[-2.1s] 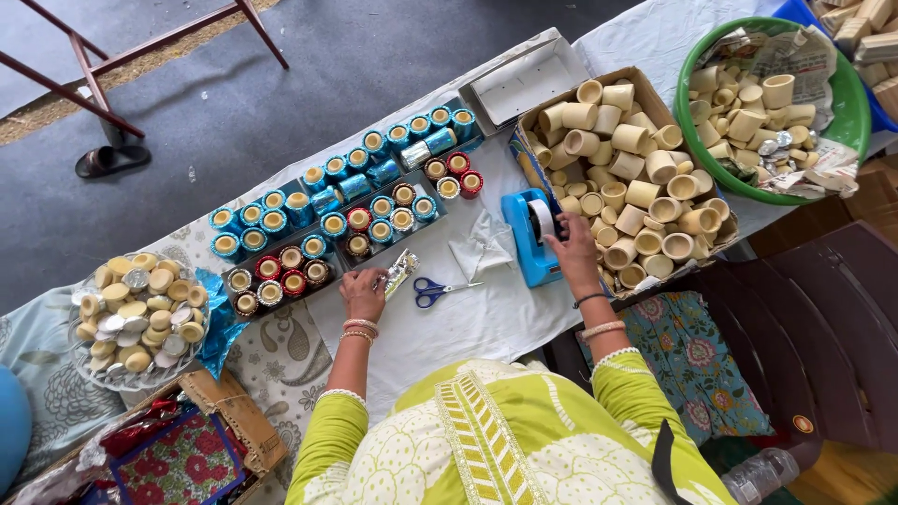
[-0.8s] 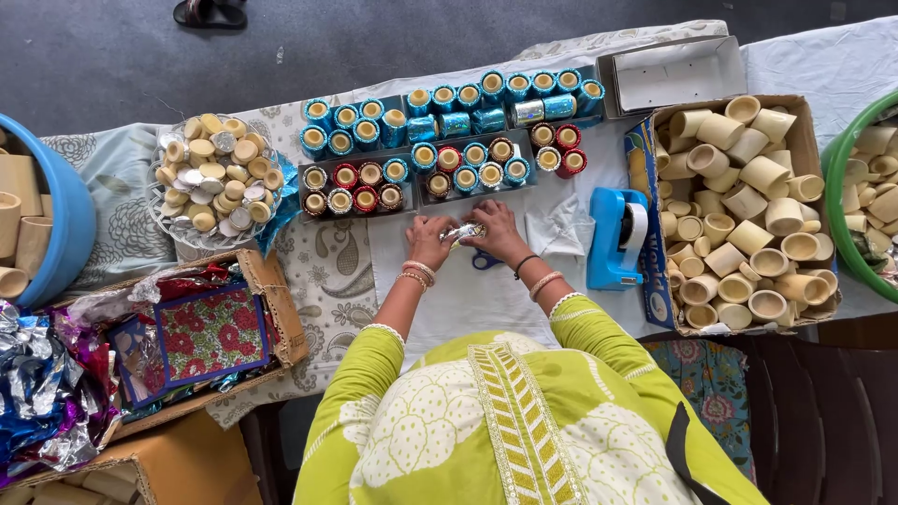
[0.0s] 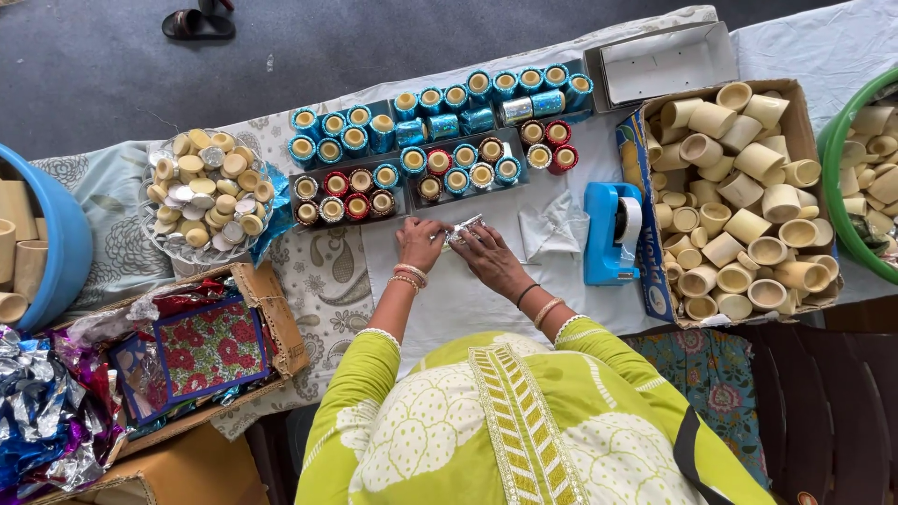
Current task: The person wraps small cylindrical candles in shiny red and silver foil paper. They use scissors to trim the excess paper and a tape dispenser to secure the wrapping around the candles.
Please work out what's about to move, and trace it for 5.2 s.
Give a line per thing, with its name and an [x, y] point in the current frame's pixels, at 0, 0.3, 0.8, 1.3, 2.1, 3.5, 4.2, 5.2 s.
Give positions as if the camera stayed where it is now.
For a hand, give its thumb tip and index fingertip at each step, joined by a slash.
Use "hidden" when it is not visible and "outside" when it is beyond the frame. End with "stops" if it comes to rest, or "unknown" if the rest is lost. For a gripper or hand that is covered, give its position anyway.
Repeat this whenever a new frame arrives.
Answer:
red and silver foil-wrapped candle: [464, 230] [461, 234] [462, 228] [479, 236] [482, 244] [471, 237] stops
blue-handled scissors: [483, 261] [483, 261] [489, 256] [530, 241] stops
left hand: [446, 235]/[452, 230] [448, 237]/[450, 231] [458, 247]/[444, 218] [478, 260]/[457, 225] [482, 254]/[478, 232] [468, 237]/[466, 225] [468, 234]/[466, 228] [462, 234]/[457, 222]
right hand: [469, 262]/[451, 240] [481, 259]/[467, 247] [503, 272]/[497, 252] [491, 258]/[498, 232] [480, 263]/[480, 230] [480, 235]/[480, 218] [483, 234]/[485, 222] [479, 240]/[477, 224]

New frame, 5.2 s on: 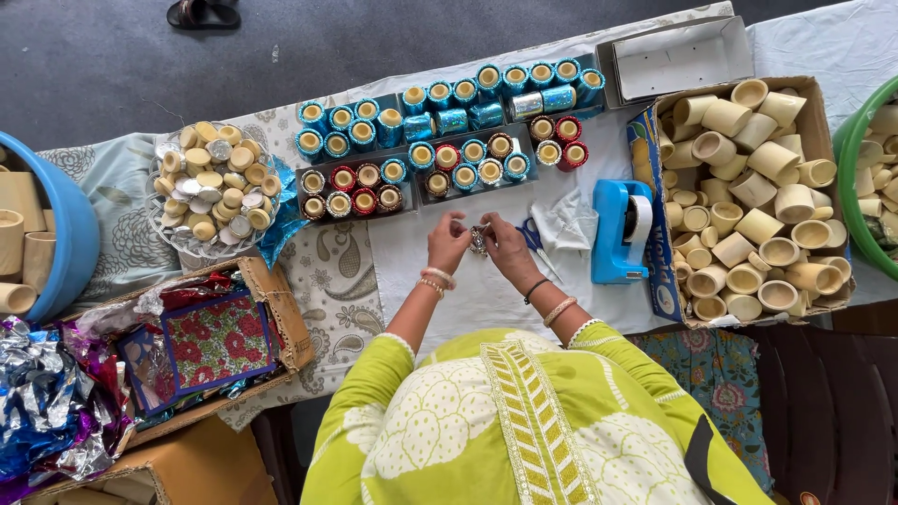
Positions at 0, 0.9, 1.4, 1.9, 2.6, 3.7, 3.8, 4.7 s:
left hand: [468, 231]/[463, 218] [474, 245]/[474, 239] [472, 249]/[477, 230] [477, 250]/[475, 229] [477, 250]/[477, 232] [477, 249]/[476, 229] [477, 250]/[474, 229] [475, 248]/[482, 228]

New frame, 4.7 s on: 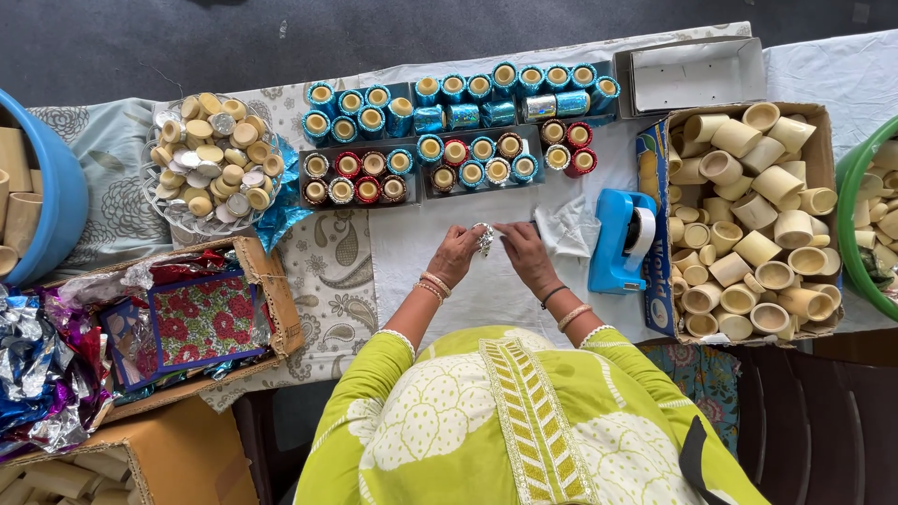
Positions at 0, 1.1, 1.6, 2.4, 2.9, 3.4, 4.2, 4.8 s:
red and silver foil-wrapped candle: [483, 238] [481, 237] [488, 238] [490, 237] [491, 237] [491, 237] [495, 239] [460, 236]
left hand: [476, 246]/[485, 226] [465, 245]/[480, 232] [474, 241]/[492, 229] [480, 241]/[494, 231] [475, 241]/[493, 233] [477, 241]/[493, 233] [486, 243]/[499, 232] [463, 251]/[462, 231]
right hand: [503, 239]/[495, 224] [524, 232]/[519, 225] [657, 262]/[657, 256] [648, 263]/[649, 263] [635, 282]/[637, 284] [631, 288]/[634, 289] [581, 279]/[579, 285] [515, 246]/[520, 245]

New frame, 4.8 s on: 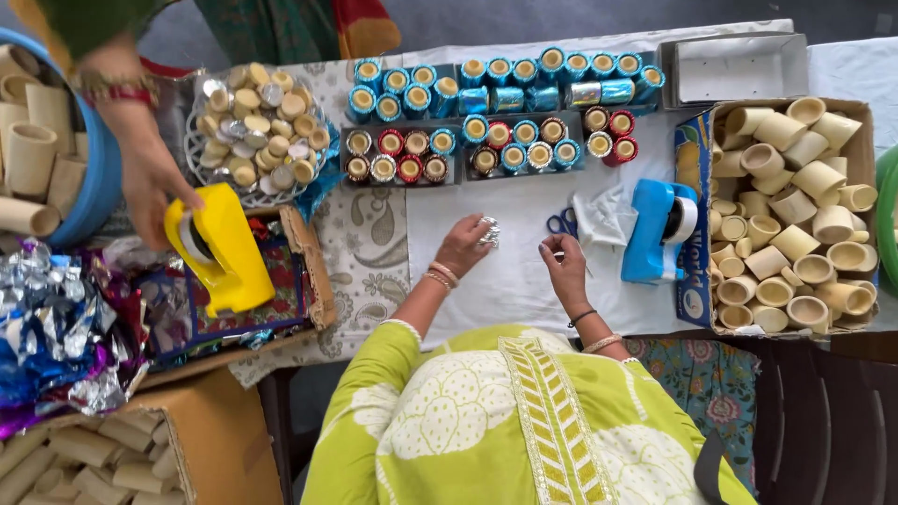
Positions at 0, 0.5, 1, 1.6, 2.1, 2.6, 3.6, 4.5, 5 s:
red and silver foil-wrapped candle: [487, 231] [455, 242] [450, 236] [473, 249] [507, 251] [524, 270] [532, 276] [540, 277] [544, 274]
blue tape dispenser: [659, 231] [659, 231] [659, 231] [659, 231] [659, 231] [659, 231] [648, 238] [683, 236] [891, 189]
yellow tape dispenser: [219, 248] [219, 248] [212, 227] [199, 227] [191, 239] [437, 243] [495, 241] stops
left hand: [488, 247]/[490, 227] [442, 246]/[448, 227] [254, 237]/[178, 246] [223, 229]/[148, 215] [222, 251]/[127, 231] [447, 256]/[416, 215] [527, 294]/[536, 287] [531, 294]/[543, 287] [534, 292]/[548, 285]
right hand: [542, 244]/[546, 244] [453, 257]/[441, 223] [446, 243]/[439, 225] [472, 255]/[470, 236] [504, 257]/[508, 237] [520, 274]/[525, 254] [604, 272]/[652, 256] [633, 271]/[670, 276] [812, 234]/[856, 259]

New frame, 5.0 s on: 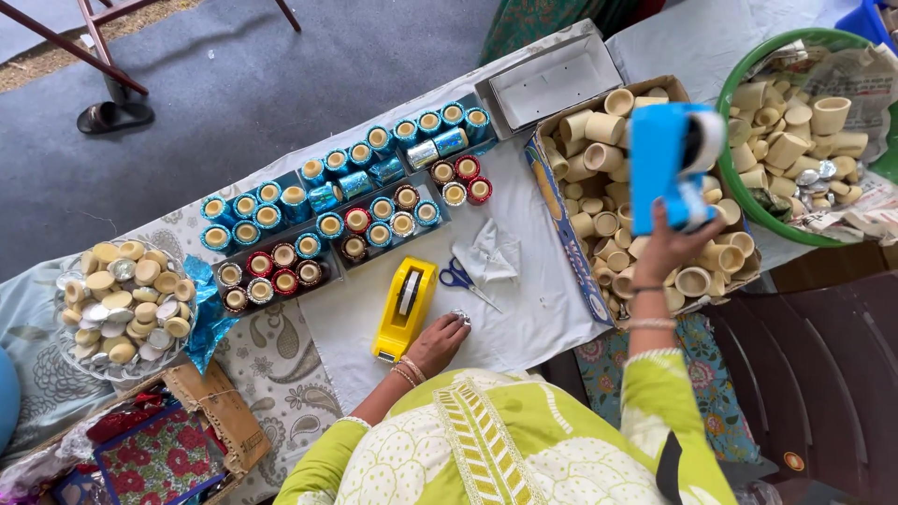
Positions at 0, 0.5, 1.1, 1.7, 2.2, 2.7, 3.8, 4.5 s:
red and silver foil-wrapped candle: [460, 318] [455, 323] [457, 315] [458, 314] [453, 332] [375, 386] [385, 319] [402, 294]
blue tape dispenser: [671, 166] [770, 93] [783, 117] [673, 178] [673, 178] hidden hidden hidden
yellow tape dispenser: [404, 309] [404, 309] [404, 309] [404, 309] [404, 309] [396, 298] [520, 229] [520, 230]
left hand: [458, 339]/[467, 327] [454, 344]/[463, 330] [458, 337]/[466, 323] [454, 335]/[465, 321] [452, 352]/[461, 344] [381, 412]/[385, 400] [388, 331]/[390, 319] [398, 301]/[395, 282]
right hand: [660, 198]/[708, 203] [765, 111]/[827, 138] [782, 122]/[831, 143] [496, 251]/[490, 234] [426, 279]/[440, 265] [383, 300]/[433, 266] [510, 236]/[537, 187] [462, 279]/[458, 273]

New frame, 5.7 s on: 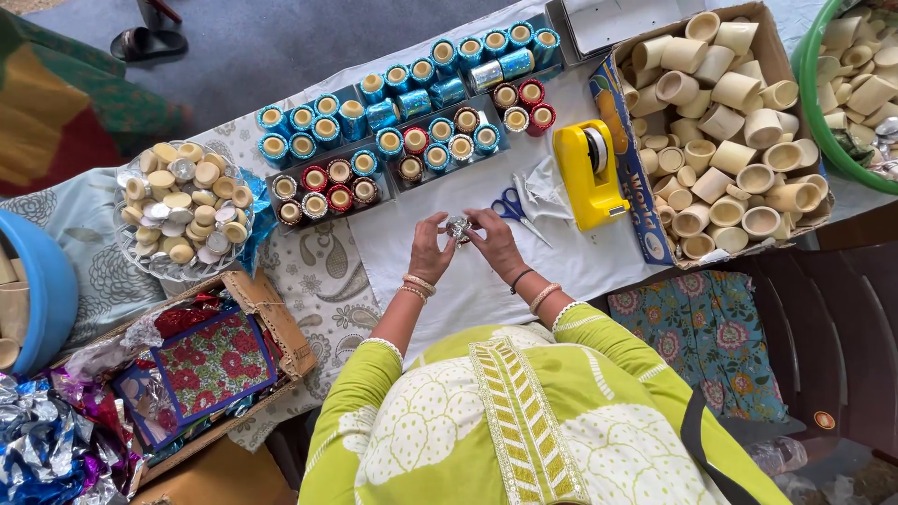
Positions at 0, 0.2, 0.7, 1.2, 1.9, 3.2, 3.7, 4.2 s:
left hand: [453, 240]/[447, 214] [454, 238]/[449, 214] [450, 226]/[451, 213] [450, 225]/[450, 219] [448, 244]/[453, 228] stops
right hand: [466, 232]/[464, 211] [465, 230]/[467, 216] [463, 231]/[458, 207] [459, 223]/[450, 211] [458, 216]/[456, 209] [614, 188]/[618, 192] [605, 187]/[612, 187] [642, 194]/[640, 200]

